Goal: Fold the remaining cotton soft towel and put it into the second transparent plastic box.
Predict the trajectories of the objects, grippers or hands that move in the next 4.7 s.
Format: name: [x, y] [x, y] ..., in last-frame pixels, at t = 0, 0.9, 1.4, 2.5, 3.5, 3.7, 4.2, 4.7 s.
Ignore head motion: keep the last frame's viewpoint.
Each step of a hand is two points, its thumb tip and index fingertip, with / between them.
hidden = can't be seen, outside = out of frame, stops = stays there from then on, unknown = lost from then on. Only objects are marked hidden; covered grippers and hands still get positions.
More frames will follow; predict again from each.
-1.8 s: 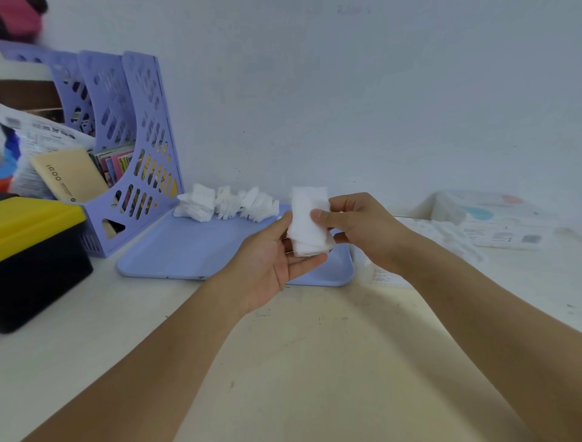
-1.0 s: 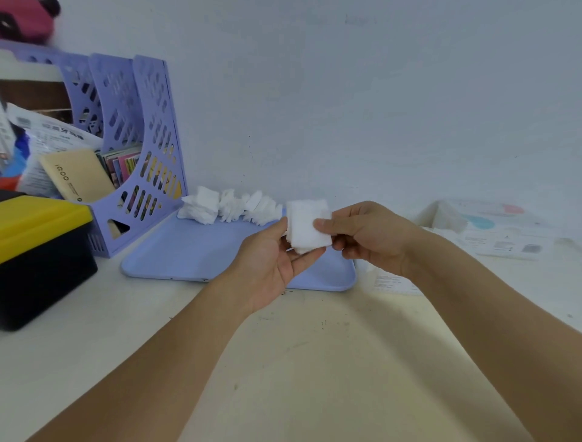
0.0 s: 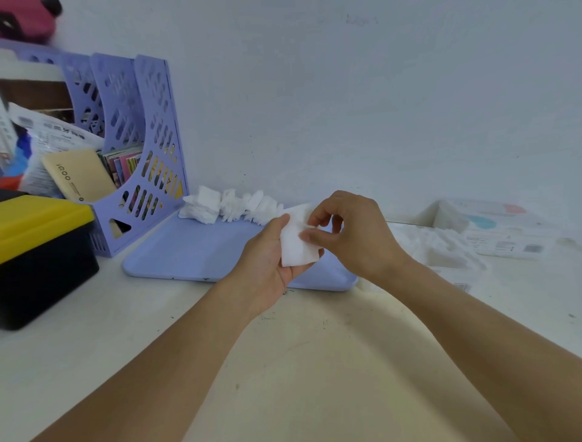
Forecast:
stack of folded white cotton towels: [298, 236] [312, 238] [314, 232] [329, 244] [329, 253] [328, 234] [307, 233] [430, 246]
left hand: [288, 219]/[304, 220] [314, 232]/[321, 224] [304, 215]/[324, 225] [311, 225]/[329, 233] [322, 254]/[333, 237] [326, 250]/[325, 229] [289, 202]/[320, 215] [382, 301]/[383, 252]
right hand: [303, 235]/[311, 229] [313, 232]/[309, 193] [298, 259]/[302, 215] [322, 234]/[312, 216] [304, 233]/[309, 218] [322, 225]/[318, 223] [302, 228]/[310, 229] [419, 247]/[436, 237]

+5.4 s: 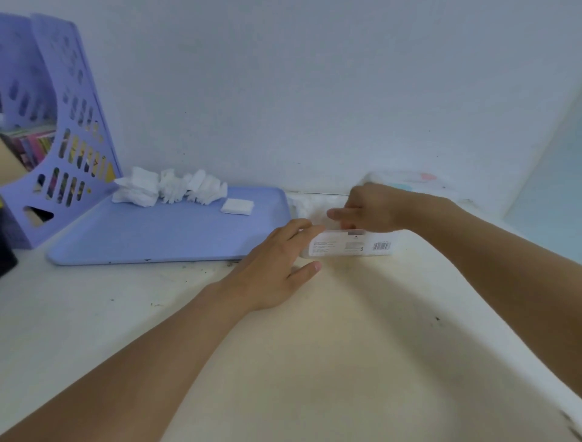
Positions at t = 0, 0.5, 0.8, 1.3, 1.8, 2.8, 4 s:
flat folded white cotton square: [237, 207] [237, 207] [237, 209] [172, 200] [170, 201] [283, 237] [295, 257]
loose bunch of white cotton towels: [207, 188] [207, 188] [207, 188] [207, 188] [212, 194] [298, 197] [287, 222]
left hand: [317, 260]/[323, 224] [175, 201]/[175, 192] [187, 205]/[182, 197] [163, 193]/[165, 195] [170, 197]/[159, 198] [278, 214]/[286, 218] [273, 238]/[296, 240]
right hand: [329, 212]/[351, 234] [227, 193]/[234, 196] [233, 210]/[243, 204] [196, 175]/[202, 177] [208, 192]/[213, 189] [305, 190]/[301, 186] [292, 217]/[295, 221]

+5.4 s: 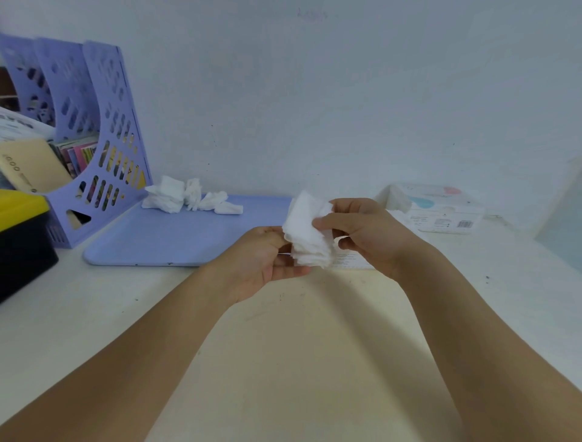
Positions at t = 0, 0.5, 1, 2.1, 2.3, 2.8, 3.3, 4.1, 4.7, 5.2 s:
left hand: [297, 241]/[316, 241] [299, 221]/[316, 227] [297, 238]/[316, 237] [301, 242]/[320, 236] [300, 245]/[318, 242] [297, 217]/[314, 223] [301, 233]/[312, 234] [300, 235]/[313, 241] [299, 239]/[317, 230] [295, 232]/[313, 229]
right hand: [316, 225]/[318, 230] [313, 229]/[304, 210] [320, 223]/[314, 214] [311, 225]/[303, 221] [314, 229]/[308, 225] [313, 220]/[309, 213] [320, 221]/[315, 214] [331, 220]/[320, 214] [311, 222]/[307, 220] [313, 223]/[310, 221]

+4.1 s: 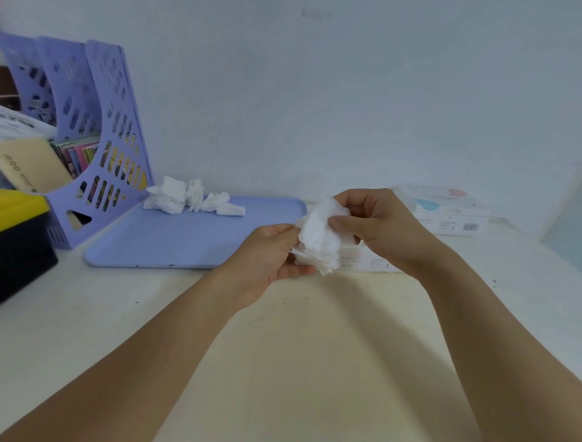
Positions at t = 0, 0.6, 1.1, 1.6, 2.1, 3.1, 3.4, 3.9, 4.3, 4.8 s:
loose bunch of white cotton towels: [320, 236] [309, 232] [311, 237] [298, 229] [313, 226] [301, 229] [305, 220] [300, 218] [303, 228] [307, 232]
left hand: [304, 237]/[317, 244] [303, 242]/[321, 233] [299, 234]/[317, 232] [299, 238]/[318, 231] [305, 236]/[310, 237] [298, 227]/[317, 226] [306, 215]/[324, 214] [300, 216]/[323, 218] [304, 211]/[328, 222] [301, 233]/[320, 222]
right hand: [335, 222]/[325, 216] [315, 224]/[311, 222] [317, 225]/[315, 223] [310, 234]/[309, 231] [323, 201]/[332, 222] [298, 237]/[295, 221] [318, 183]/[305, 189] [285, 263]/[297, 176] [276, 255]/[286, 201] [306, 213]/[302, 208]

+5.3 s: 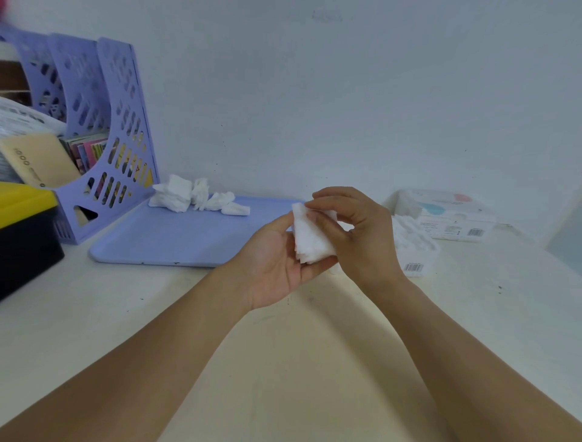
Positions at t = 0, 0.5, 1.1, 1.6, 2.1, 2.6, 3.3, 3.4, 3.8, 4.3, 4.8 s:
loose bunch of white cotton towels: [313, 234] [319, 229] [318, 237] [311, 237] [401, 195] hidden hidden hidden hidden hidden hidden
crumpled pile of white cotton towels: [179, 193] [179, 193] [179, 193] [179, 193] [179, 193] [179, 193] [179, 193] [179, 193] [179, 193] [179, 193] [163, 199]
left hand: [310, 209]/[334, 223] [303, 211]/[330, 228] [317, 213]/[336, 218] [316, 227]/[329, 221] [341, 248]/[326, 204] [339, 261]/[349, 249] [330, 257]/[337, 249] [331, 257]/[338, 249] [236, 204]/[240, 194] [166, 223]/[142, 200] [167, 225]/[162, 209]
right hand: [316, 213]/[308, 207] [331, 196]/[324, 191] [324, 211]/[317, 214] [312, 195]/[301, 192] [394, 184]/[398, 199] [362, 243]/[390, 234] [334, 224]/[361, 266] [333, 225]/[359, 264] [280, 219]/[278, 226] [192, 216]/[205, 169] [159, 214]/[164, 197]

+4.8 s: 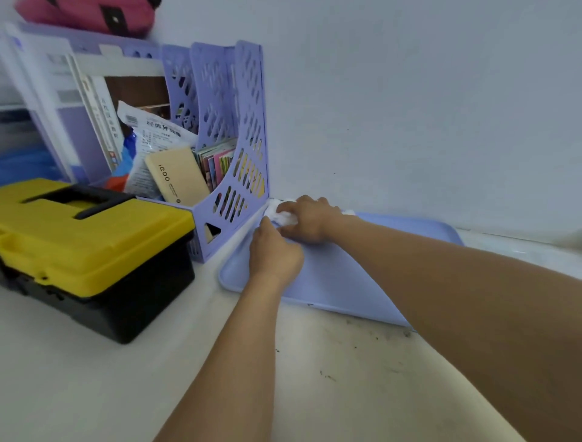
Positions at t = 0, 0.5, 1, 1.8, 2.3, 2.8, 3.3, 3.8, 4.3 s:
small folded white cotton towel: [390, 247] [390, 247] [394, 258] [316, 238] [322, 236] [398, 246] hidden hidden hidden
small wad of white cotton towels: [359, 232] [359, 232] [359, 232] [354, 246] [380, 262] [439, 229] [444, 244] [427, 242] [451, 293]
crumpled pile of white cotton towels: [283, 216] [309, 231] [344, 247] stops
left hand: [286, 246]/[278, 225] [295, 220]/[268, 216] [336, 214]/[321, 193] [299, 222]/[305, 219] [313, 224]/[318, 222] [390, 236]/[400, 224] [423, 233]/[444, 231] [452, 243]/[474, 241] [434, 255]/[455, 244]
right hand: [275, 230]/[278, 210] [346, 220]/[355, 187] [396, 250]/[410, 261] [340, 249]/[358, 245] [366, 267]/[381, 246] [437, 210]/[418, 212] [452, 222]/[451, 217] [445, 203]/[431, 190] [428, 230]/[406, 202]

